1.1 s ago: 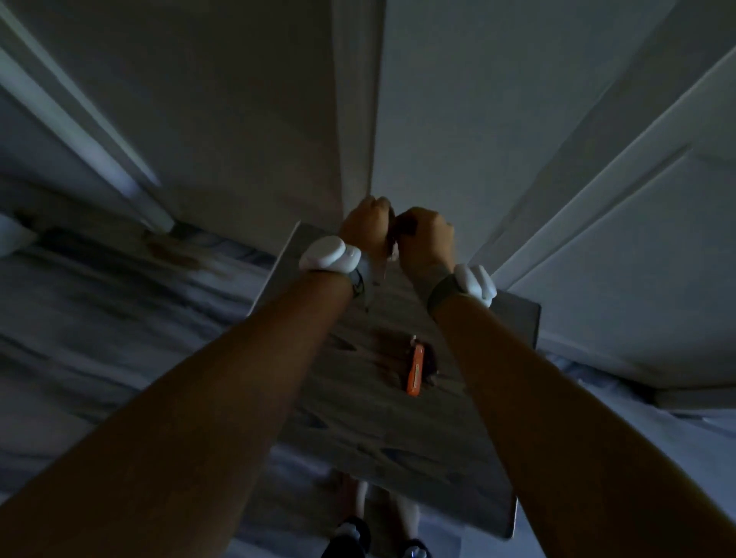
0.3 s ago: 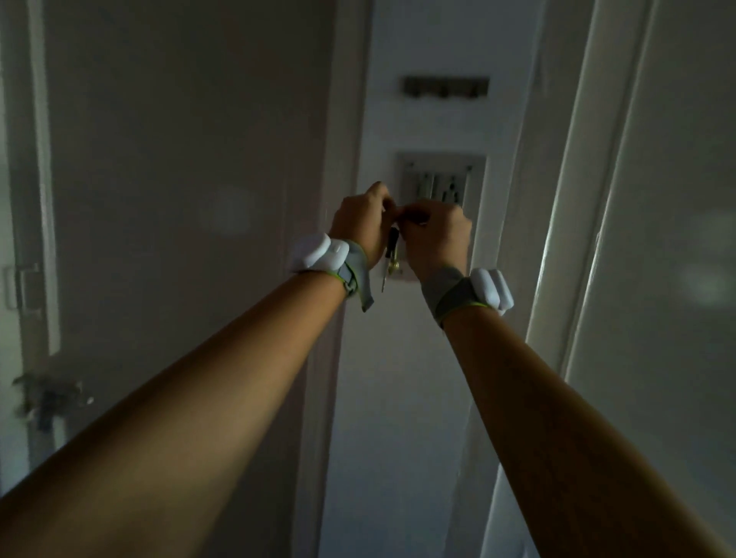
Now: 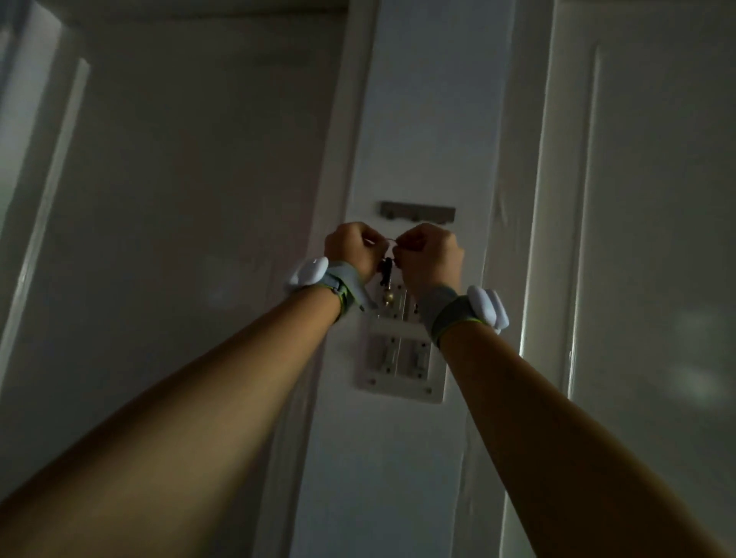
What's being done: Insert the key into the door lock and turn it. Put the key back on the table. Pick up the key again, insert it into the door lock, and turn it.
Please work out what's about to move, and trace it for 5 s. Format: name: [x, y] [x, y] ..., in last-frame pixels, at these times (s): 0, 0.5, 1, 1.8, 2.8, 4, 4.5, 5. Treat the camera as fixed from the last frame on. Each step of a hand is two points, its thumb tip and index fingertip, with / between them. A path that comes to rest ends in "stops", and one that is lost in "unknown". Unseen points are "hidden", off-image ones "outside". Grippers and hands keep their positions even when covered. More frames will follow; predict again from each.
small key bunch with brass charm: [386, 277] [382, 239] [389, 251] hidden hidden hidden hidden hidden
key with black fob and orange tag: outside outside outside outside outside [457, 245] [443, 238] [447, 240]
left hand: [384, 239]/[384, 242] [385, 206]/[385, 209] [374, 215]/[365, 216] outside outside [461, 205]/[449, 211] [442, 210]/[430, 217] [432, 228]/[423, 225]
right hand: [404, 248]/[396, 241] [398, 220]/[391, 214] [402, 227]/[403, 223] outside outside [464, 214]/[459, 207] [449, 214]/[443, 208] [450, 219]/[446, 215]

